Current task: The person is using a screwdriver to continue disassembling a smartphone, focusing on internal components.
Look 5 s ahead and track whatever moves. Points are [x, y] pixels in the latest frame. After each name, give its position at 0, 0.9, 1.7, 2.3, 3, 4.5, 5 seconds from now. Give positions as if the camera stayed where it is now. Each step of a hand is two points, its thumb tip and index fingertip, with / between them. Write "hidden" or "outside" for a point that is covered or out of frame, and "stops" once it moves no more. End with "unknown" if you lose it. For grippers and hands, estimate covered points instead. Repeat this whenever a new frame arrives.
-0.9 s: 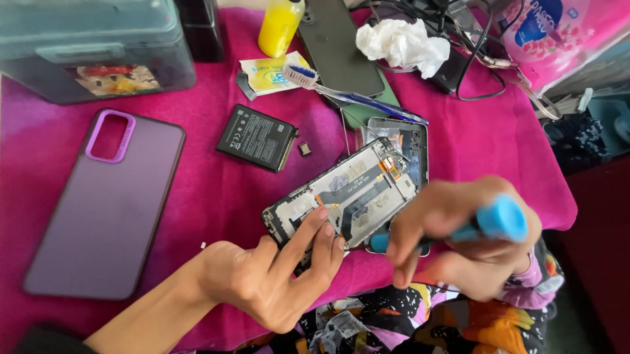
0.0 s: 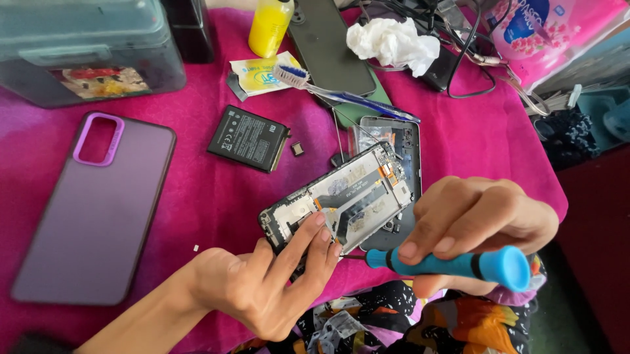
blue and black screwdriver: [443, 264] [457, 250] [444, 246] [443, 249] [441, 244] [443, 246] [493, 194]
opened smartphone chassis: [338, 205] [338, 199] [330, 196] stops
right hand: [408, 293]/[447, 246] [422, 279]/[446, 243] [414, 264]/[427, 242] [407, 272]/[426, 242] [393, 273]/[423, 236] [390, 290]/[439, 228] [502, 215]/[494, 185]

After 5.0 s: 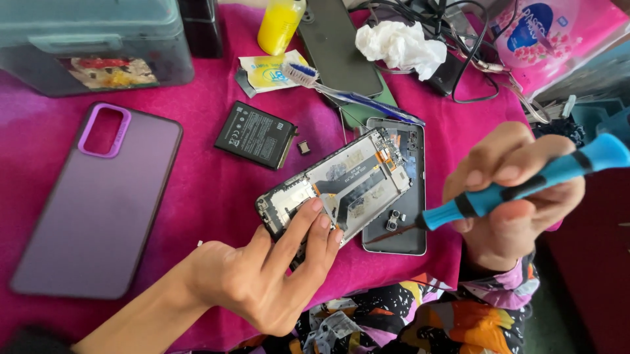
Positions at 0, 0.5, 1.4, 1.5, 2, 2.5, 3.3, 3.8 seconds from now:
blue and black screwdriver: [502, 193] [483, 199] [462, 227] [464, 224] [464, 215] [471, 208] [468, 226] [474, 214]
opened smartphone chassis: [335, 191] [331, 188] [344, 185] [347, 183] [349, 186] [350, 184] [355, 191] [347, 188]
left hand: [335, 236]/[336, 228] [331, 234]/[331, 227] [324, 237]/[336, 228] [319, 235]/[330, 221] [314, 229]/[329, 215] [313, 222]/[327, 211] [345, 246]/[335, 241] [336, 257]/[329, 240]
right hand: [511, 213]/[503, 184] [495, 215]/[492, 196] [395, 250]/[398, 232] [393, 252]/[402, 231] [391, 250]/[409, 225] [386, 234]/[466, 201] [386, 248]/[413, 229] [391, 239]/[420, 214]

